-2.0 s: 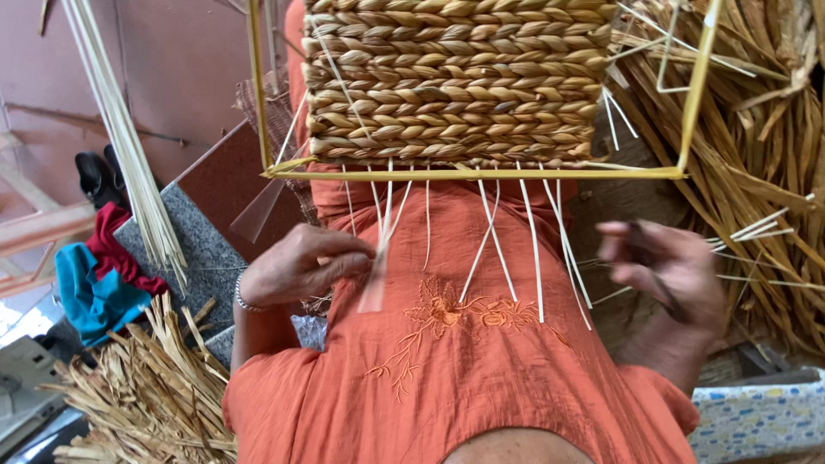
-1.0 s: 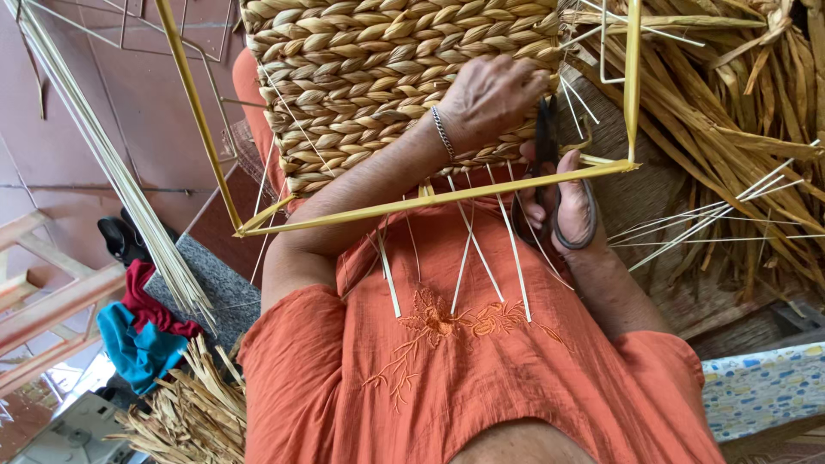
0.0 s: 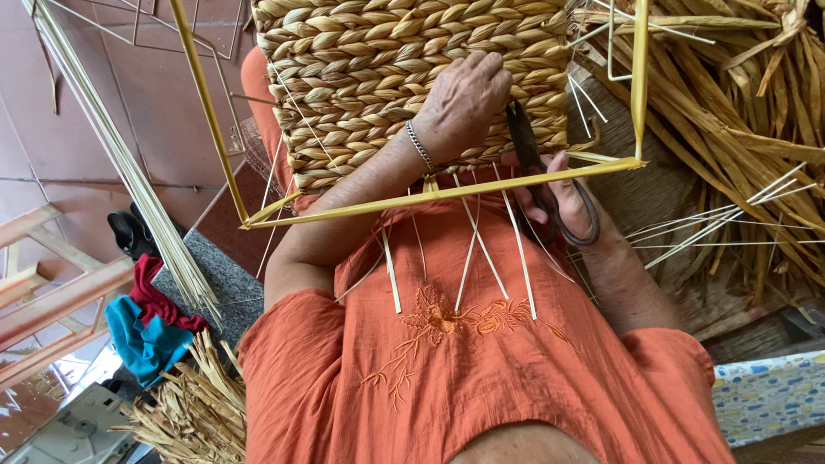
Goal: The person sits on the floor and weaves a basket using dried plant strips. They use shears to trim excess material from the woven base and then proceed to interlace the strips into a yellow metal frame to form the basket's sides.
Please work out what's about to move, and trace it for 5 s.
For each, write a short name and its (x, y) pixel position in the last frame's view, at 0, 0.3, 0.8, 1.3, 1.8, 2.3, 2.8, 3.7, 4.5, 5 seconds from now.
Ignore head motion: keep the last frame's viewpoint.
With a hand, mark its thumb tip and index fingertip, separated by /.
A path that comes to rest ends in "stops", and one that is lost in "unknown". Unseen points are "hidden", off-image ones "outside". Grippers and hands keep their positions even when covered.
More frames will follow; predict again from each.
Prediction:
black metal shears: (539, 174) (536, 171) (541, 168) (539, 168) (538, 164) (533, 161) (526, 150) (522, 145) (526, 162) (536, 158)
left hand: (491, 94)/(496, 85) (495, 96)/(501, 83) (499, 98)/(503, 83) (500, 92)/(501, 83) (505, 90)/(500, 83) (504, 95)/(502, 85) (503, 98)/(503, 72) (501, 90)/(501, 65) (502, 100)/(493, 86) (496, 92)/(493, 71)
right hand: (567, 152)/(510, 169) (573, 143)/(512, 169) (582, 140)/(509, 159) (581, 146)/(507, 161) (579, 133)/(519, 165) (551, 134)/(534, 183) (554, 120)/(513, 161) (543, 110)/(512, 154) (549, 129)/(499, 160) (561, 135)/(511, 158)

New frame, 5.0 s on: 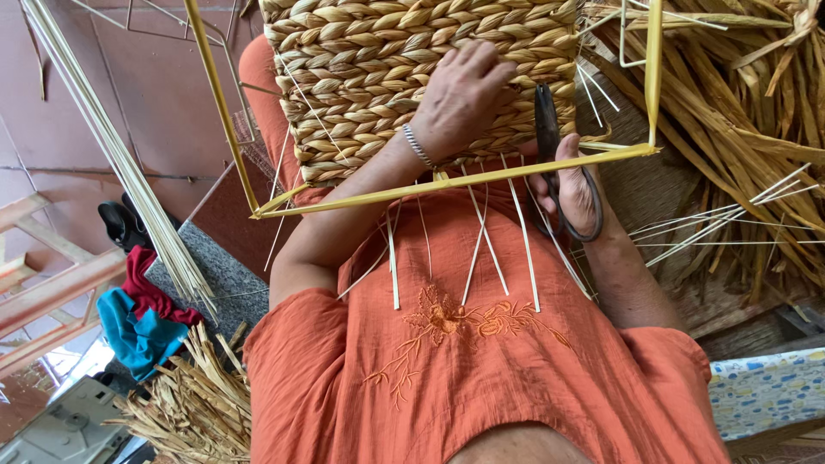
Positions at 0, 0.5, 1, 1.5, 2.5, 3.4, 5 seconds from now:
woven basket base on a yellow frame: (423, 75) (423, 75) (416, 55) (459, 38) (513, 26) outside outside
black metal shears: (552, 157) (542, 158) (536, 153) (610, 206) (663, 71) outside outside
left hand: (512, 88)/(511, 66) (502, 96)/(510, 77) (510, 112)/(509, 85) (456, 92)/(464, 74) (405, 20)/(446, 30) outside outside
right hand: (579, 134)/(525, 156) (565, 131)/(519, 167) (548, 123)/(538, 164) (582, 229)/(567, 182) (644, 62)/(649, 40) outside outside

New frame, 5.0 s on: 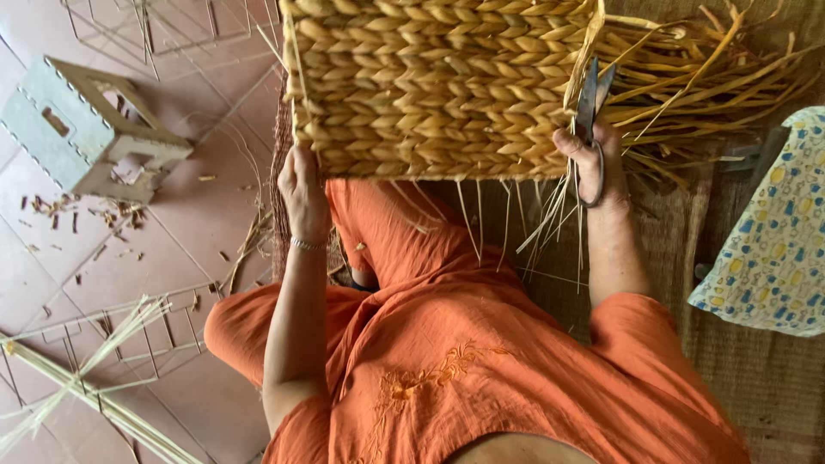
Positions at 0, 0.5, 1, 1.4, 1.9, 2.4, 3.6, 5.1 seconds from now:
woven basket base on a yellow frame: (436, 84) outside outside outside outside outside outside hidden
black metal shears: (589, 122) (787, 115) outside outside outside outside outside (506, 130)
bare yellow metal frame: outside outside outside outside outside outside outside (293, 214)
left hand: (296, 149)/(318, 162) (358, 60)/(374, 47) (319, 155)/(322, 153) (322, 199)/(327, 196) (337, 190)/(342, 185) (310, 253)/(315, 246) (196, 204)/(178, 199) (232, 315)/(246, 304)
right hand: (559, 136)/(562, 128) outside outside outside outside outside outside (488, 142)/(490, 125)

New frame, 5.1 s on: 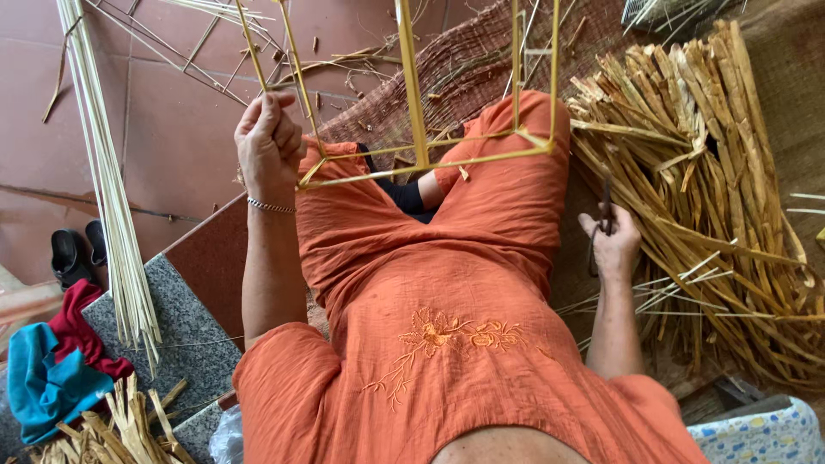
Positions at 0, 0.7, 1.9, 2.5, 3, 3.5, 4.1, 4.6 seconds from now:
black metal shears: (605, 222) (561, 136) (604, 222) (554, 263) hidden hidden hidden hidden
bare yellow metal frame: (412, 77) (403, 100) (405, 90) (417, 101) (421, 100) (421, 84) (422, 82) (423, 76)
left hand: (266, 93)/(288, 99) (281, 137)/(276, 128) (399, 65)/(418, 82) (429, 132)/(432, 143) (437, 181)/(432, 187) (456, 170)/(435, 181) (245, 56)/(226, 44) (236, 42)/(252, 42)
right hand: (586, 214)/(602, 206) (538, 135)/(550, 124) (585, 215)/(600, 202) (553, 142)/(552, 144) (395, 17)/(407, 35) (397, 23)/(399, 44) (423, 142)/(426, 162) (422, 142)/(425, 164)

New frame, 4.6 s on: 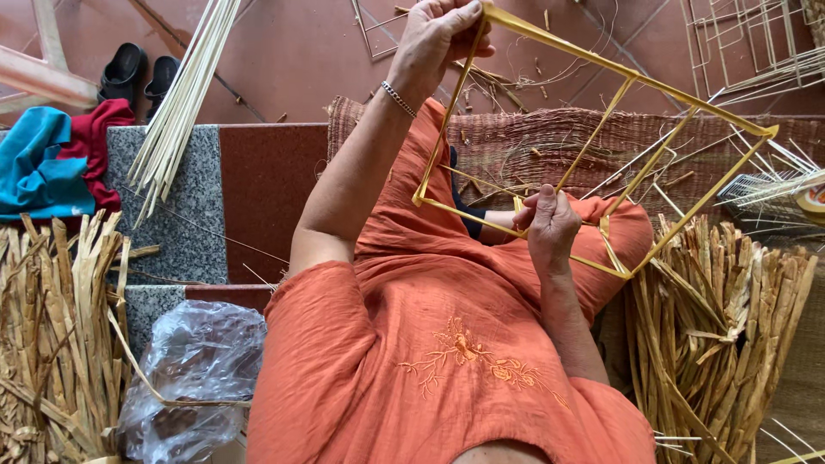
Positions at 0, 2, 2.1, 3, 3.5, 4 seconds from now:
bare yellow metal frame: (590, 139) (589, 150) (588, 150) (587, 141) (587, 140) (573, 153)
right hand: (546, 188)/(529, 205) (565, 164)/(546, 173) (567, 163)/(547, 172) (560, 163)/(540, 168) (559, 163)/(539, 168) (547, 173)/(550, 178)

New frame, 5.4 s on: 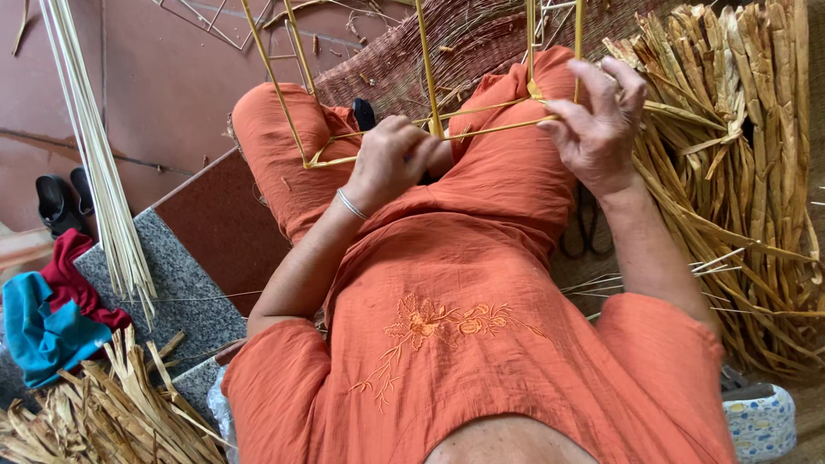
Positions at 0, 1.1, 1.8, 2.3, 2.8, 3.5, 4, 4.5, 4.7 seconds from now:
bare yellow metal frame: (432, 71) (393, 47) (434, 34) (348, 70) (344, 70) (344, 72) (351, 72) (354, 71) (347, 66)
left hand: (433, 142)/(423, 143) (435, 103)/(431, 104) (328, 91)/(343, 79) (405, 128)/(403, 117) (413, 125)/(405, 108) (416, 126)/(405, 101) (418, 128)/(413, 116) (424, 121)/(416, 119) (427, 117)/(423, 107)
right hand: (538, 115)/(557, 99) (570, 72)/(546, 65) (529, 39)/(500, 67) (441, 57)/(410, 69) (425, 110)/(427, 93) (439, 111)/(444, 114) (443, 103)/(458, 89) stops

